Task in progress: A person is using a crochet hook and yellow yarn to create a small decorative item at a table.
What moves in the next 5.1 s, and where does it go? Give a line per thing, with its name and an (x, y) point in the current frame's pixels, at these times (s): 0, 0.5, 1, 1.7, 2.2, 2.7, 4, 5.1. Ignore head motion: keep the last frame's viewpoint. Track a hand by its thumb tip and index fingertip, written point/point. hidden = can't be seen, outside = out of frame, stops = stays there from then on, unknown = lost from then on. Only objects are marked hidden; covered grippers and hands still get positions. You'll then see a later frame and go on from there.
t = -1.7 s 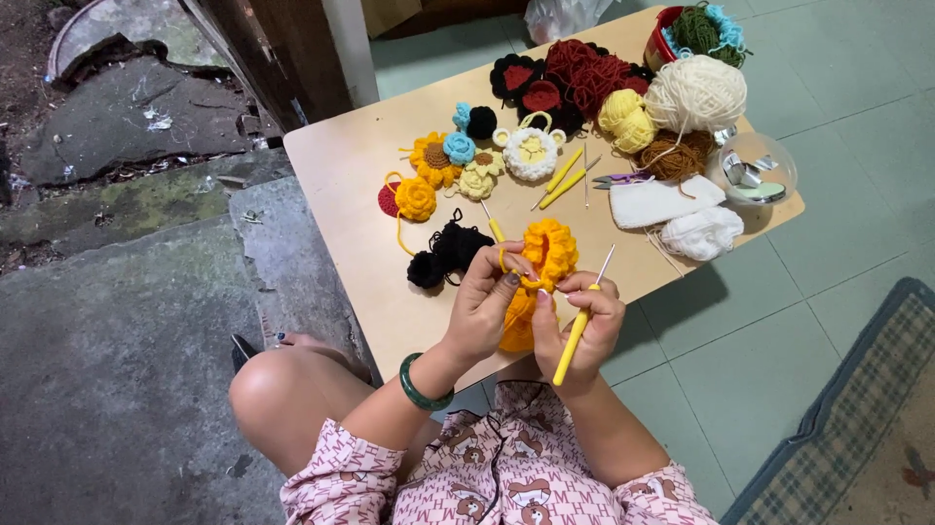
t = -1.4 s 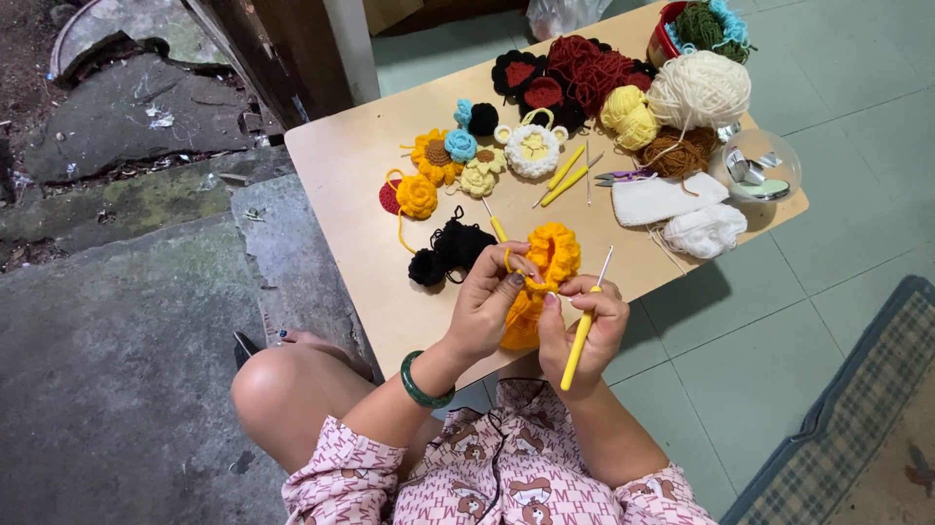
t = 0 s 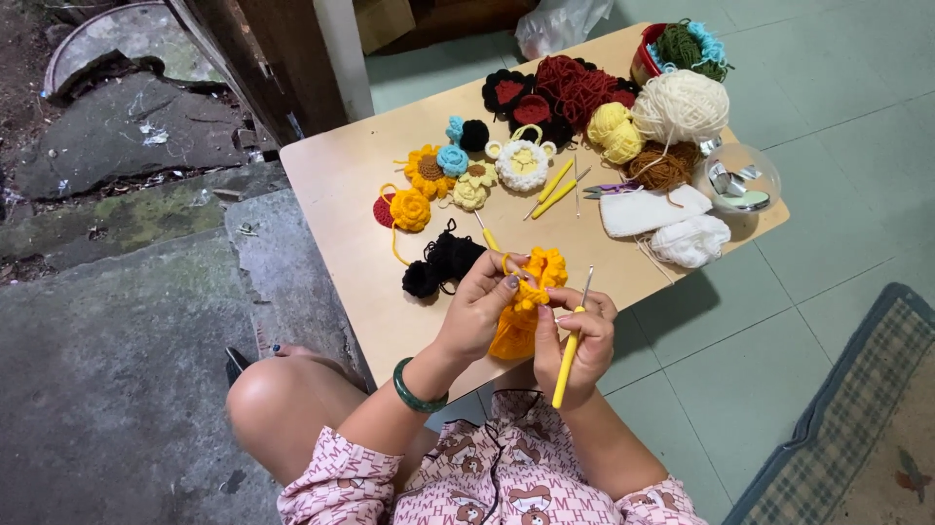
yellow-handled crochet hook: (571, 347) (578, 354) (576, 351) (571, 359) (572, 359) (591, 362) (605, 358) (594, 360)
golden-yellow crochet piece: (542, 277) (541, 273) (541, 265) (557, 281) (554, 274) (535, 269) (562, 297) (543, 285)
left hand: (512, 274)/(520, 264) (515, 280)/(523, 280) (524, 286)/(530, 291) (521, 282)/(528, 291) (517, 282)/(524, 293) (502, 271)/(507, 282) (527, 296)/(529, 308) (518, 276)/(522, 284)
right hand: (544, 306)/(560, 326) (550, 308)/(568, 333) (553, 303)/(570, 330) (547, 322)/(561, 354) (544, 324)/(559, 350) (589, 360)/(576, 338) (559, 333)/(576, 345) (572, 339)/(567, 329)

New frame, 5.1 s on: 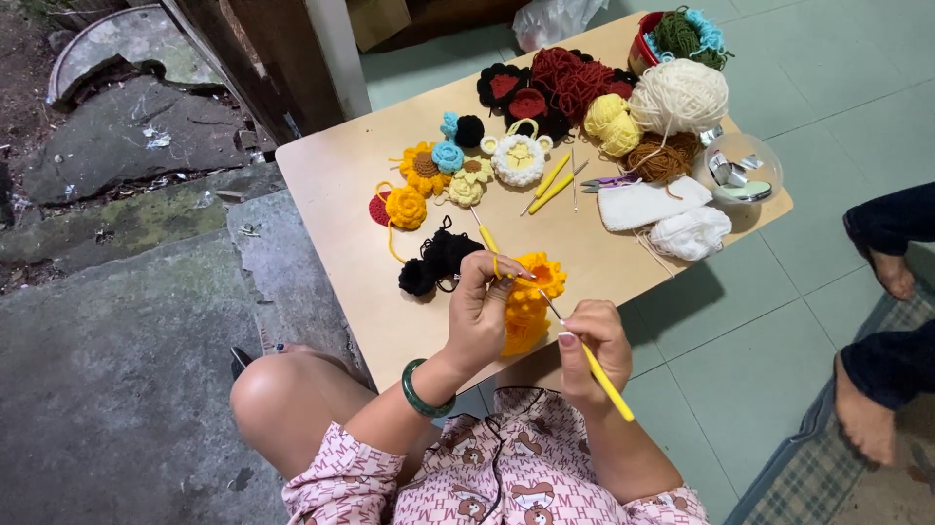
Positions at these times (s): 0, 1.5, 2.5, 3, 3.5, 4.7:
yellow-handled crochet hook: (589, 357) (557, 362) (592, 354) (597, 355) (599, 357) (612, 346)
golden-yellow crochet piece: (536, 283) (544, 281) (548, 284) (548, 296) (547, 302) (550, 318)
left hand: (510, 274)/(514, 282) (518, 283)/(521, 290) (529, 295)/(531, 292) (531, 297)/(534, 304) (531, 295)/(529, 308) (544, 331)/(553, 282)
right hand: (567, 336)/(562, 326) (541, 337)/(545, 330) (573, 341)/(569, 340) (578, 342)/(573, 339) (578, 342)/(572, 342) (588, 338)/(593, 338)

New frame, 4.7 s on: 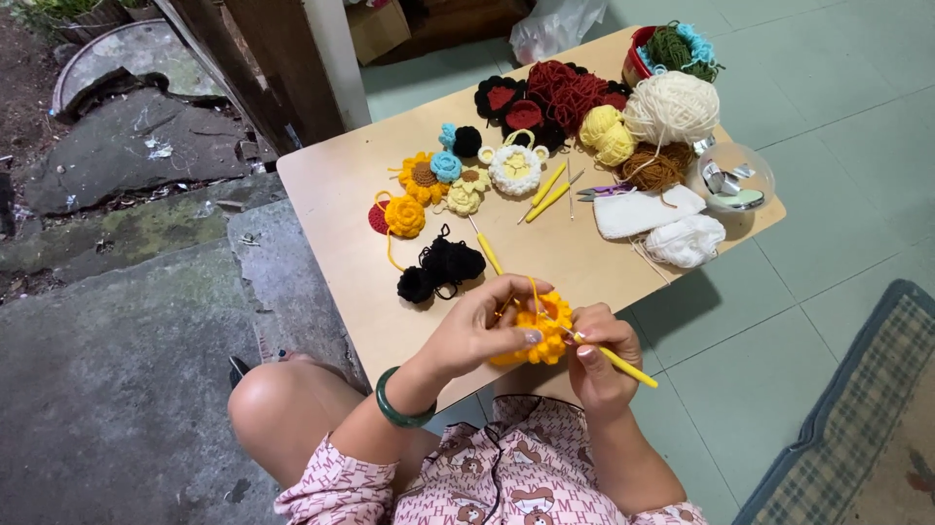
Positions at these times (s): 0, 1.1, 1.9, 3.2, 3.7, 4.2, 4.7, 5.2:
yellow-handled crochet hook: (605, 354) (606, 368) (629, 349) (620, 371) (636, 366) (620, 353) (602, 393) (614, 388)
golden-yellow crochet piece: (544, 327) (550, 309) (550, 324) (557, 335) (535, 356) (545, 356) (543, 326) (554, 339)
left hand: (538, 340)/(547, 292) (539, 344)/(555, 285) (554, 344)/(562, 304) (562, 355)/(570, 302) (541, 358)/(568, 317) (546, 355)/(571, 319) (567, 351)/(578, 310) (569, 358)/(569, 322)
right hand: (582, 347)/(586, 347) (589, 369)/(578, 365) (615, 349)/(598, 352) (604, 382)/(591, 371) (624, 374)/(605, 367) (609, 351)/(594, 348) (573, 368)/(571, 362) (587, 354)/(582, 351)

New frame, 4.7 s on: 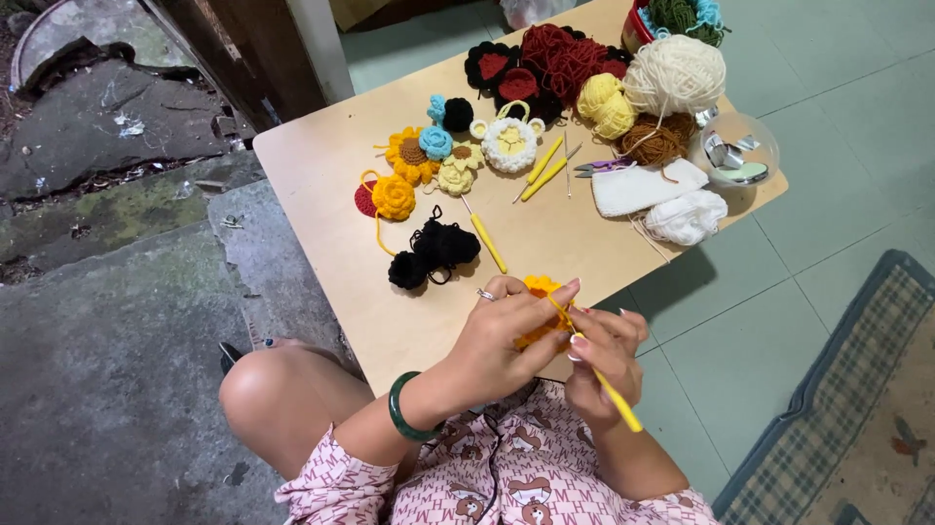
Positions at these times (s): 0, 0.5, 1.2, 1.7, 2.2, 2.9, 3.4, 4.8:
yellow-handled crochet hook: (600, 378) (613, 373) (639, 334) (648, 362) (608, 395) (607, 397) (604, 402) (625, 380)
golden-yellow crochet piece: (539, 311) (551, 324) (540, 324) (539, 325) (536, 314) (545, 318) (551, 338) (549, 346)
left hand: (565, 336)/(576, 294) (567, 344)/(567, 307) (541, 343)/(563, 291) (540, 349)/(572, 300) (536, 337)/(568, 293) (556, 335)/(557, 267) (552, 351)/(567, 285) (560, 358)/(566, 316)
right hand: (571, 353)/(568, 347) (585, 339)/(580, 335) (621, 347)/(608, 343) (606, 370)/(594, 361) (564, 375)/(557, 368) (572, 362)/(570, 364) (565, 372)/(566, 374) (595, 378)/(585, 362)

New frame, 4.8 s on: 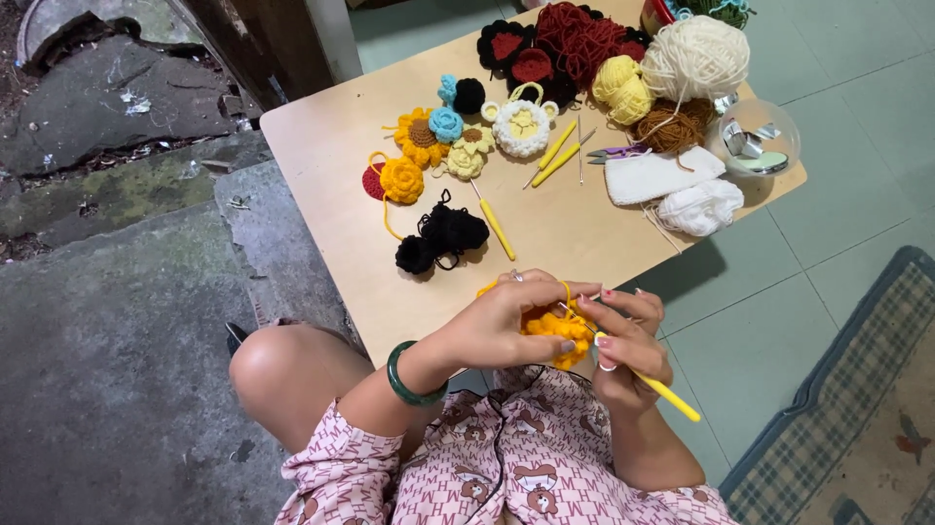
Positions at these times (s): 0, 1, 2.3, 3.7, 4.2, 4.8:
yellow-handled crochet hook: (637, 370) (669, 352) (649, 352) (639, 361) (650, 355) (624, 349)
golden-yellow crochet piece: (560, 334) (575, 312) (555, 336) (563, 356) (530, 340) (544, 319)
left hand: (571, 346)/(578, 304) (528, 342)/(526, 339) (566, 348)/(572, 260) (574, 355)/(590, 288) (537, 346)/(564, 305) (563, 324)/(573, 270)
right hand: (606, 367)/(596, 352) (643, 348)/(634, 341) (626, 363)/(616, 355) (617, 370)/(613, 373) (634, 367)/(619, 362) (601, 347)/(586, 340)

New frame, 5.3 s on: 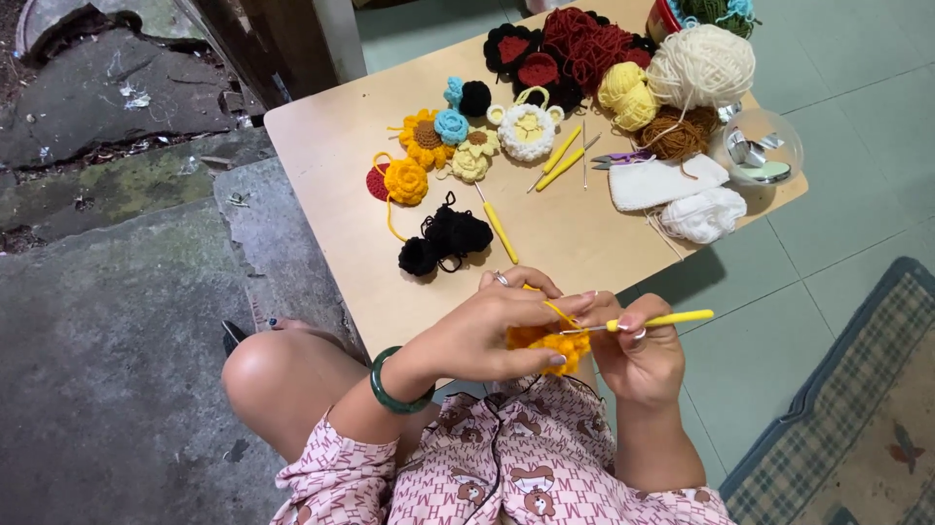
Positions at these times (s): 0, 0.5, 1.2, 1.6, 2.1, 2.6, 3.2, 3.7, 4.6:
yellow-handled crochet hook: (643, 322) (660, 358) (676, 354) (668, 377) (624, 405) (613, 402) (658, 346) (634, 389) (646, 359)
golden-yellow crochet piece: (552, 346) (584, 337) (557, 327) (556, 330) (563, 311) (562, 341) (551, 336) (553, 356) (556, 351)
left hand: (562, 358)/(569, 332) (581, 362)/(592, 289) (559, 349)/(579, 322) (560, 346)/(577, 318) (562, 334)/(584, 302) (567, 348)/(585, 298) (559, 339)/(578, 306) (562, 366)/(571, 344) (560, 352)/(576, 316)
right hand: (631, 331)/(621, 335) (636, 363)/(638, 361) (645, 369)/(626, 358) (619, 377)/(608, 367) (580, 389)/(582, 370) (566, 377)/(571, 376) (645, 352)/(626, 345) (595, 393)/(588, 372) (624, 368)/(611, 361)

